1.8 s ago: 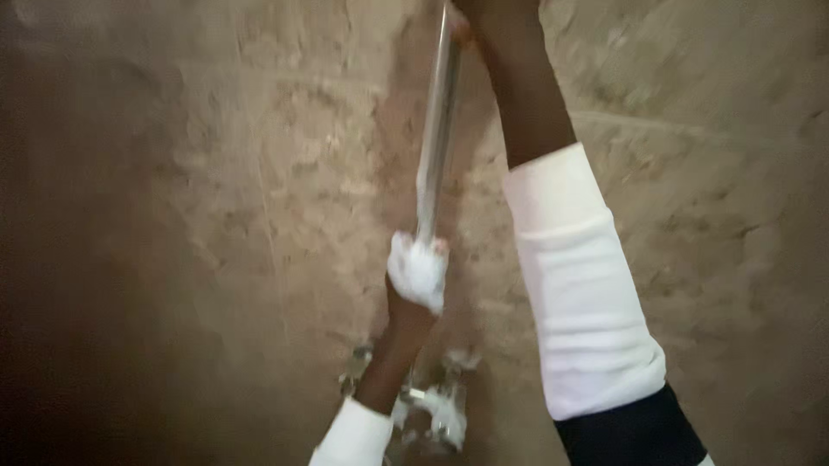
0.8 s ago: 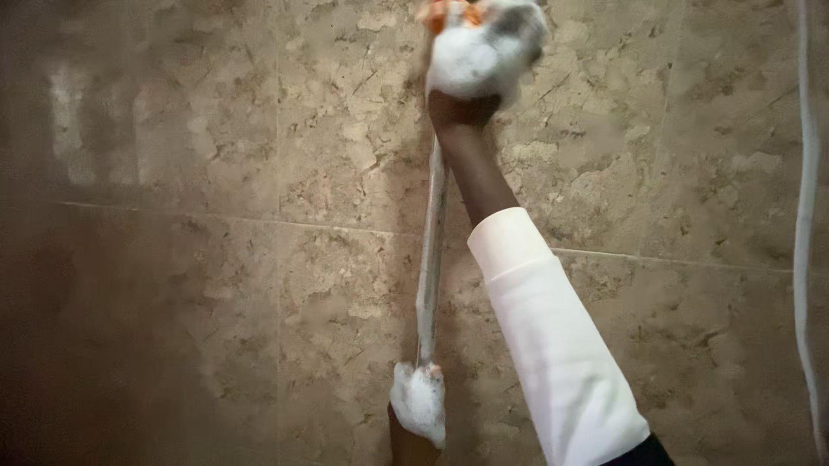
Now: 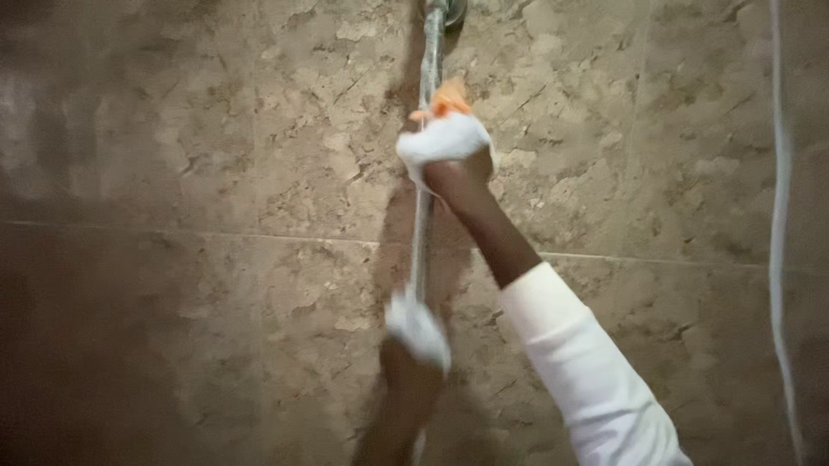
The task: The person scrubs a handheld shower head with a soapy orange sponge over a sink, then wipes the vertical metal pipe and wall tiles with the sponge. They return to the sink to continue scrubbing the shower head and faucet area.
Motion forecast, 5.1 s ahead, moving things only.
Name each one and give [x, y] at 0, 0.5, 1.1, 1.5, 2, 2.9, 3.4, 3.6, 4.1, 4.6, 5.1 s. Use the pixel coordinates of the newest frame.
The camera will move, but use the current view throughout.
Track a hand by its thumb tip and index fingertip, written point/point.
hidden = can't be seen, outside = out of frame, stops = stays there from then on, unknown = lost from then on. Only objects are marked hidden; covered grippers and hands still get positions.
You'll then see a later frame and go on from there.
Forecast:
orange sponge: [446, 104] [418, 82] [408, 49] [443, 91] [445, 155] [402, 224] [417, 171] [350, 174] [422, 251] [347, 243] [320, 275]
left hand: [429, 201]/[426, 212] [440, 159]/[431, 166] [406, 143]/[427, 161] [423, 155]/[418, 162] [428, 214]/[417, 206] [409, 254]/[403, 231] [381, 240]/[362, 218] [379, 246]/[359, 239] [360, 280]/[347, 301] [348, 304]/[334, 319] [346, 304]/[336, 312]
right hand: [412, 116]/[422, 107] [418, 81]/[426, 74] [406, 75]/[407, 55] [415, 101]/[430, 97] [408, 174]/[436, 166] [397, 222]/[407, 208] [407, 178]/[416, 184] [348, 185]/[356, 186] [344, 255]/[352, 256] [335, 270]/[341, 267] [333, 299]/[319, 310]

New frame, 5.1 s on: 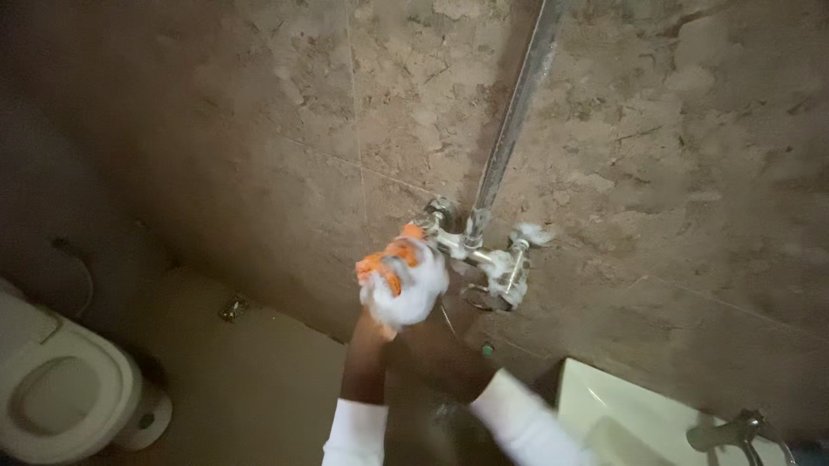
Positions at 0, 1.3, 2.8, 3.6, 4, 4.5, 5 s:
orange sponge: [391, 259] [417, 248] [516, 341] [422, 268] [443, 314] [510, 366] [585, 428]
flexible metal shower hose: [448, 318] [448, 318] [448, 318] [448, 278] [448, 268] [519, 334] [594, 394]
left hand: [409, 268]/[404, 262] [429, 312]/[424, 299] [497, 332]/[495, 315] [435, 308]/[432, 296] [456, 369]/[456, 355] [534, 406]/[537, 389] outside/[594, 459]
right hand: [395, 289]/[389, 279] [443, 258]/[415, 251] [558, 324]/[526, 310] [425, 273]/[419, 269] [449, 320]/[447, 314] [512, 382]/[513, 370] [589, 446]/[594, 423]

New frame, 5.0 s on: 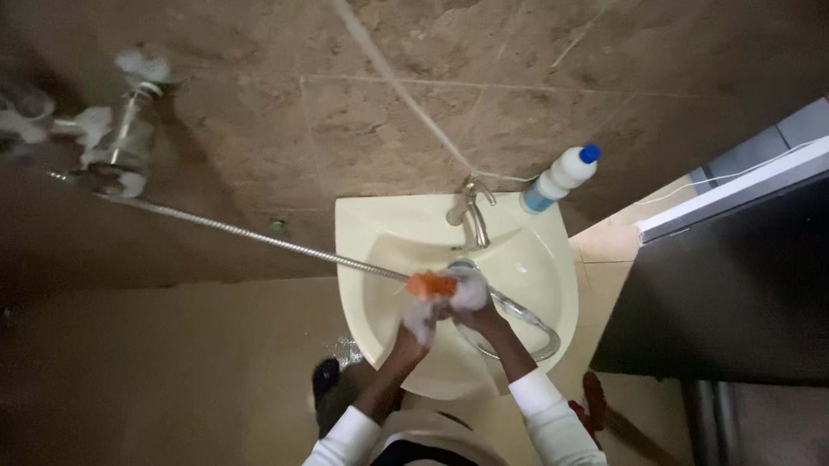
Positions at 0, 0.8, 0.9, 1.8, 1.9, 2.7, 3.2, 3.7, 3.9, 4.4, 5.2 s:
orange sponge: [431, 285] [543, 330] [556, 333] [595, 371] [593, 387] [584, 386] [639, 382] [599, 374] [609, 379] [636, 368] [640, 405]
handheld shower head: [461, 268] [461, 268] [461, 268] [461, 268] [461, 268] [510, 315] [544, 347] [545, 357] [540, 357] [608, 346] [588, 349]
flexible metal shower hose: [317, 254] [374, 328] [381, 315] [438, 301] [439, 306] [467, 300] [451, 314] [419, 351] [436, 344] [434, 336] [396, 346]
left hand: [436, 321]/[441, 307] [546, 320]/[525, 313] [559, 325]/[538, 312] [589, 346]/[576, 346] [558, 337]/[546, 337] [626, 330]/[596, 320] [562, 304]/[543, 298] [591, 370]/[586, 359] [574, 362]/[570, 354] [586, 363]/[587, 355] [530, 359]/[536, 338]
right hand: [435, 298]/[441, 278] [532, 348]/[536, 321] [538, 339]/[549, 320] [609, 374]/[605, 366] [599, 384]/[603, 378] [567, 379]/[573, 357] [620, 380]/[633, 369] [584, 366]/[599, 361] [584, 373]/[599, 364] [621, 360]/[640, 353] [662, 369]/[655, 350]

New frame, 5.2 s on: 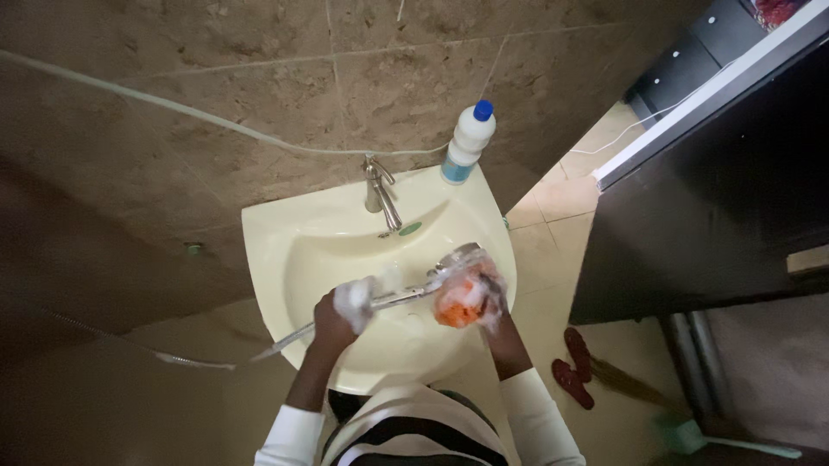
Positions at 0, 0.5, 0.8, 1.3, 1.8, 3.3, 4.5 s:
orange sponge: [461, 306] [440, 323] [488, 255] [457, 275] [457, 279] [434, 266] [466, 226]
handheld shower head: [459, 264] [464, 284] [453, 286] [424, 256] [419, 267] [423, 272] [422, 228]
flexible metal shower hose: [201, 362] [212, 322] [211, 353] [209, 341] [203, 347] [199, 381] [208, 307]
left hand: [368, 306]/[366, 284] [416, 318]/[429, 304] [402, 310]/[424, 299] [387, 288]/[399, 272] [394, 301]/[388, 281] [393, 309]/[379, 302] [395, 282]/[383, 266]
right hand: [465, 264]/[465, 248] [442, 270]/[448, 253] [471, 252]/[478, 238] [444, 264]/[447, 254] [466, 251]/[471, 243] [447, 258]/[450, 235] [453, 223]/[450, 200]

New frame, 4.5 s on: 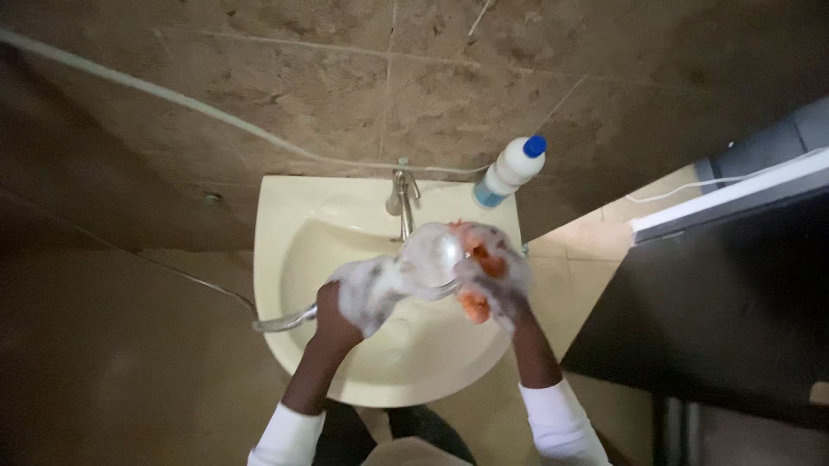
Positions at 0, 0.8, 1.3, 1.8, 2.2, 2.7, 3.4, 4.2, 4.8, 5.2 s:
orange sponge: [479, 269] [427, 276] [433, 288] [462, 318] [457, 351] [462, 306] [451, 310] [418, 297] [421, 301] [454, 302]
handheld shower head: [433, 259] [428, 275] [427, 296] [423, 319] [432, 301] [433, 275] [429, 283] [412, 264] [429, 287] [420, 264]
flexible metal shower hose: [194, 278] [192, 300] [229, 262] [189, 313] [216, 287] [203, 326] [198, 288] [199, 291] [178, 317] [201, 290]
left hand: [390, 302]/[383, 281] [394, 313]/[384, 293] [397, 328]/[384, 309] [400, 343]/[379, 325] [408, 327]/[393, 303] [384, 332]/[369, 321] [397, 329]/[379, 326] [382, 307]/[377, 291] [404, 325]/[391, 304] [389, 302]/[379, 278]
right hand: [467, 264]/[471, 235] [435, 290]/[440, 269] [425, 307]/[422, 299] [450, 308]/[453, 282] [434, 333]/[421, 307] [459, 279]/[451, 263] [455, 281]/[443, 275] [416, 293]/[434, 261] [424, 297]/[432, 275] [436, 287]/[430, 277]

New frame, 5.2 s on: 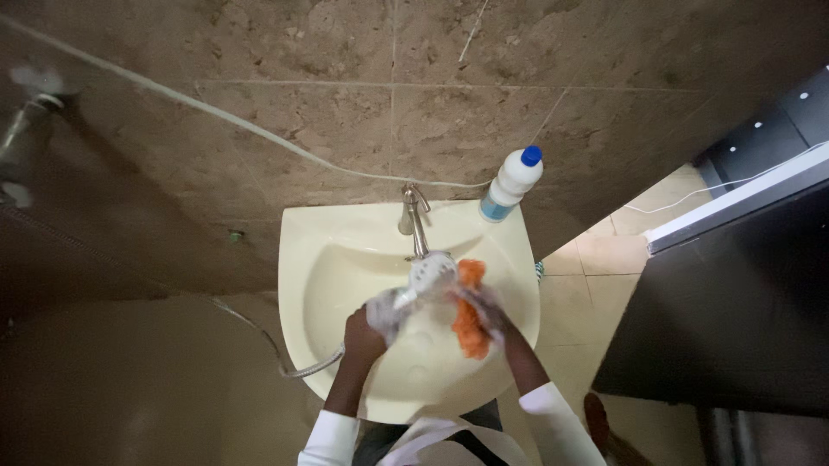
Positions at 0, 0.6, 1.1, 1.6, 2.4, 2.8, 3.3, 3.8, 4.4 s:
orange sponge: [470, 311] [461, 317] [457, 312] [441, 323] [447, 331] [484, 290] [472, 294] [464, 319] [450, 339]
handheld shower head: [433, 274] [427, 289] [442, 285] [455, 284] [456, 280] [451, 279] [453, 279] [444, 281] [438, 288]
flexible metal shower hose: [231, 311] [217, 325] [226, 317] [212, 333] [224, 330] [217, 335] [228, 322] [229, 325] [241, 329]
left hand: [406, 313]/[395, 292] [394, 328]/[387, 304] [415, 311]/[405, 308] [426, 319]/[423, 306] [427, 335]/[422, 309] [419, 326]/[408, 303] [412, 333]/[413, 313] [420, 317]/[405, 305] [408, 329]/[403, 311]
right hand: [451, 297]/[444, 290] [454, 292]/[453, 282] [479, 273]/[454, 269] [443, 289]/[440, 266] [471, 317]/[445, 302] [511, 272]/[486, 256] [472, 287]/[482, 277] [449, 298]/[438, 293] [457, 308]/[439, 313]

